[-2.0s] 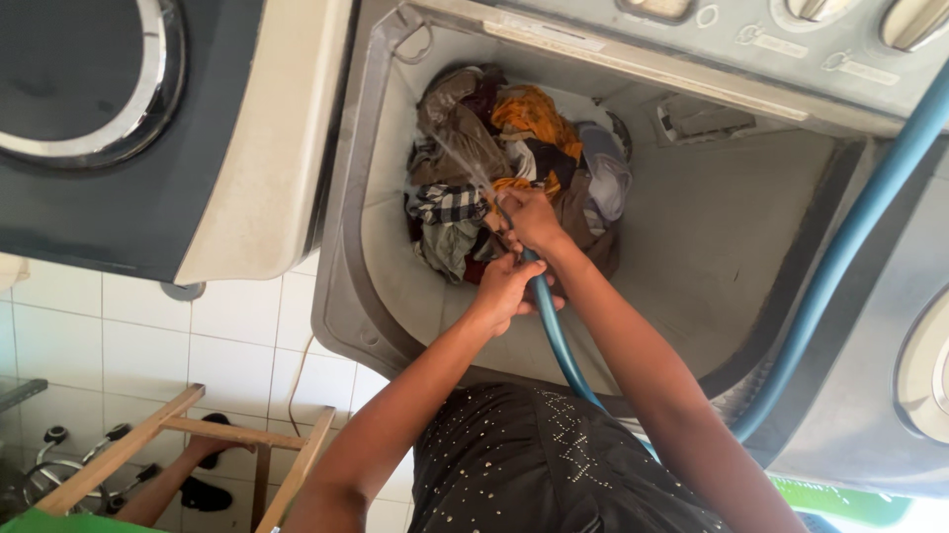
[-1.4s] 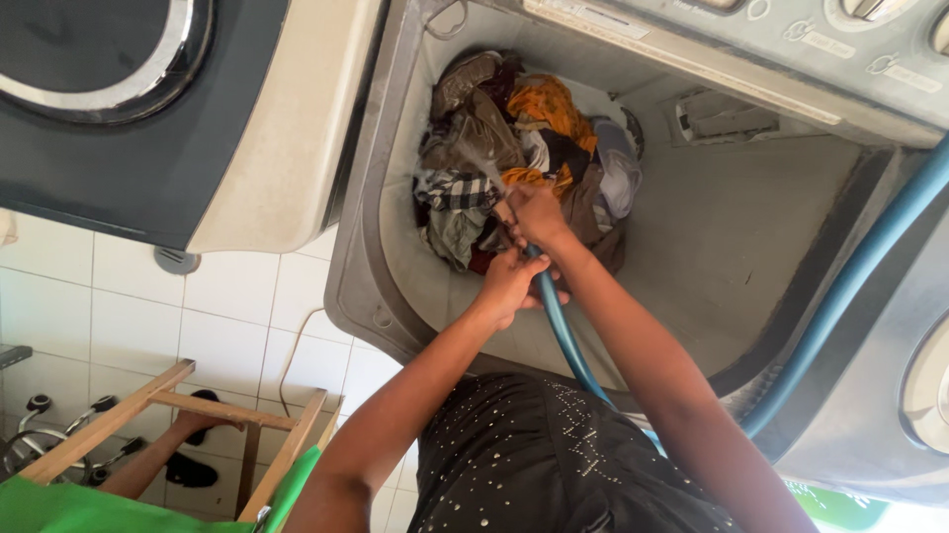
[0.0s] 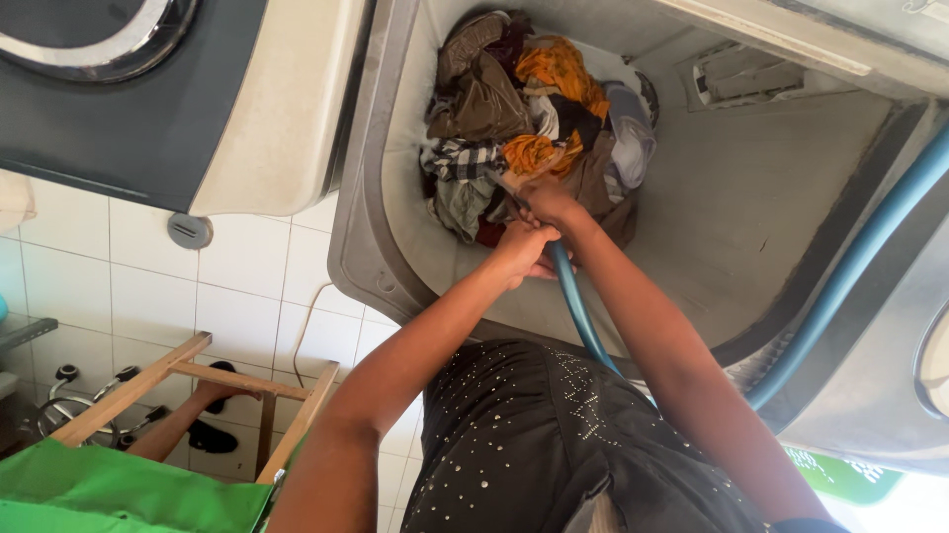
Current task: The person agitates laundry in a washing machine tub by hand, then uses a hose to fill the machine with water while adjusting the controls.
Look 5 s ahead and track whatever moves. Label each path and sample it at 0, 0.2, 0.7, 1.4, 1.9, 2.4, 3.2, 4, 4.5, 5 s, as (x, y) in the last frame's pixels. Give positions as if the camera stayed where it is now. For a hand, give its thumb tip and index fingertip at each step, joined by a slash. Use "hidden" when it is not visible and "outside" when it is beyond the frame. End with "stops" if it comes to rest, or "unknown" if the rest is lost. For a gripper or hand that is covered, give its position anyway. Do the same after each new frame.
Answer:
blue water hose: (583, 320) (585, 321) (587, 317) (584, 316) (585, 316) (584, 314) (582, 309) (572, 316) (570, 306) (564, 309)
left hand: (555, 232)/(556, 235) (553, 228)/(556, 232) (550, 225)/(554, 230) (551, 217)/(560, 228) (550, 217)/(557, 225) (549, 216)/(557, 223) (543, 207)/(555, 219) (547, 209)/(552, 214) (551, 220)/(547, 205) (538, 225)/(518, 226)
right hand: (520, 189)/(518, 200) (510, 186)/(507, 197) (503, 179)/(501, 190) (511, 163)/(504, 166) (506, 163)/(501, 171) (506, 161)/(501, 166) (503, 154)/(497, 153) (525, 143)/(517, 142) (551, 164)/(545, 168) (506, 197)/(507, 195)

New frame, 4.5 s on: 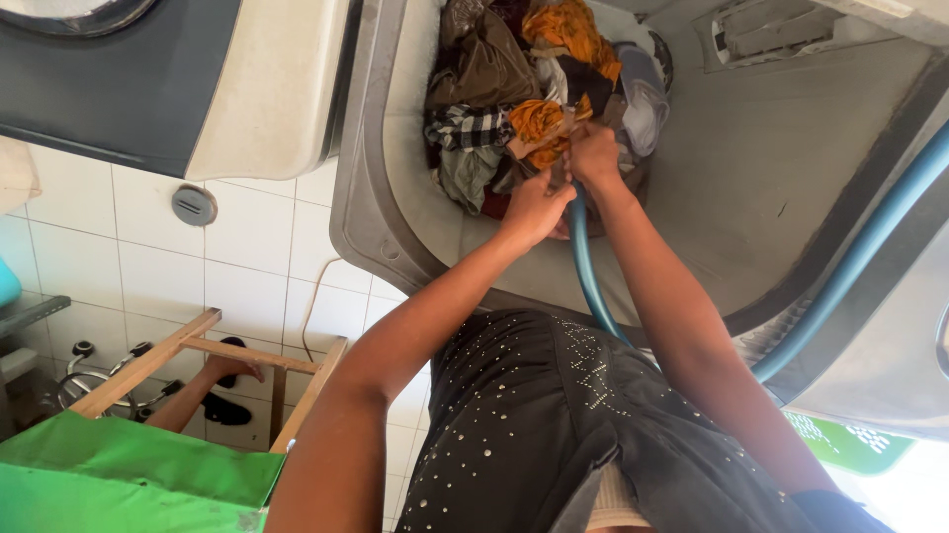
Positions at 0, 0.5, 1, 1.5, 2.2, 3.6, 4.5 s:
blue water hose: (589, 283) (582, 287) (584, 291) (590, 295) (594, 297) (575, 303) (569, 309)
left hand: (572, 191)/(567, 176) (557, 197)/(536, 200) (556, 198)/(531, 187) (557, 200)/(538, 165) (544, 206)/(530, 171) (522, 229)/(516, 226) (499, 225)/(490, 220)
right hand: (572, 135)/(565, 140) (524, 172)/(525, 170) (521, 202)/(524, 196) (531, 209)/(533, 198) (599, 141)/(602, 126) (574, 126)/(576, 117) (607, 153)/(616, 153)

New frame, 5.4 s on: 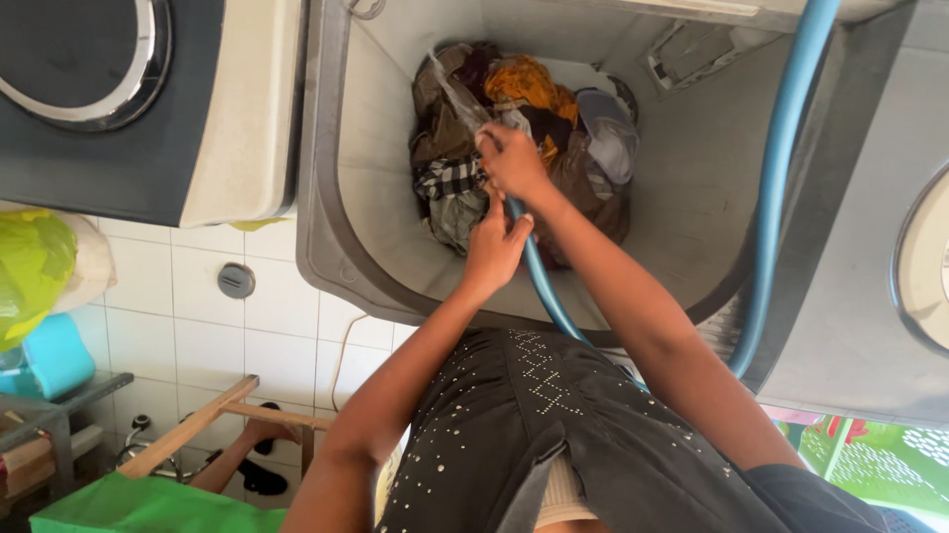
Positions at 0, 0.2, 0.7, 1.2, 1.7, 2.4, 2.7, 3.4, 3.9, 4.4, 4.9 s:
blue water hose: (547, 296) (539, 296) (543, 299) (546, 295) (583, 319) (605, 345) (640, 339) (592, 343) (590, 337) (586, 330) (579, 303)
left hand: (528, 217)/(508, 191) (514, 222)/(498, 202) (515, 226)/(512, 223) (526, 215)/(517, 202) (567, 249)/(547, 215) (563, 251)/(560, 234) (533, 183)/(530, 177) (488, 74)/(458, 91) (480, 36)/(446, 60) (499, 32)/(460, 57) (501, 77)/(496, 81)
right hand: (480, 137)/(474, 139) (459, 153)/(455, 155) (472, 174)/(469, 177) (511, 152)/(507, 158) (582, 183)/(586, 187) (558, 183)/(550, 213) (629, 286)/(594, 303) (636, 380)/(638, 380) (634, 377)/(630, 364) (629, 369)/(632, 361) (632, 350)/(641, 353)

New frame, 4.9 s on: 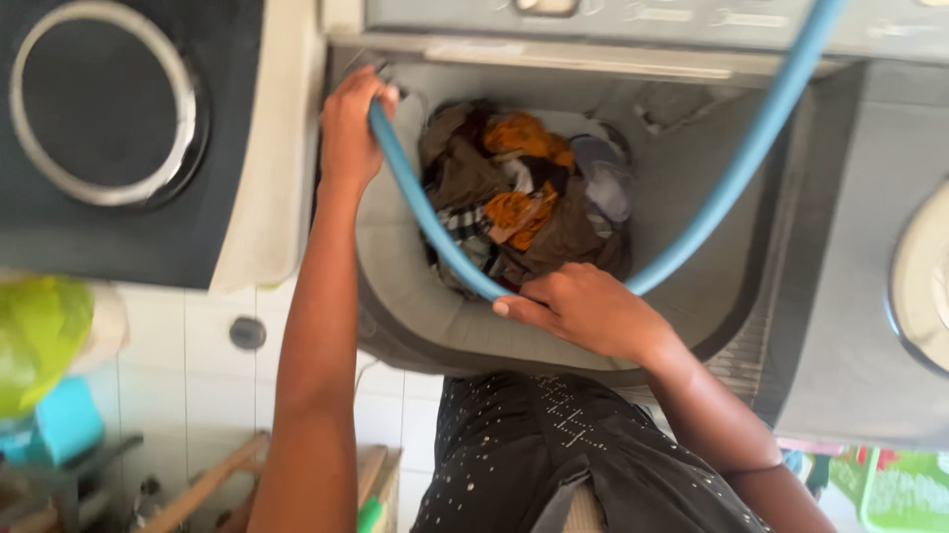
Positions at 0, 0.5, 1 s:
blue water hose: (482, 284) (497, 226) (516, 245)
left hand: (388, 91)/(384, 94) (370, 166)/(387, 110) (397, 225)/(404, 185)
right hand: (499, 308)/(525, 318) (794, 89)/(797, 91) outside

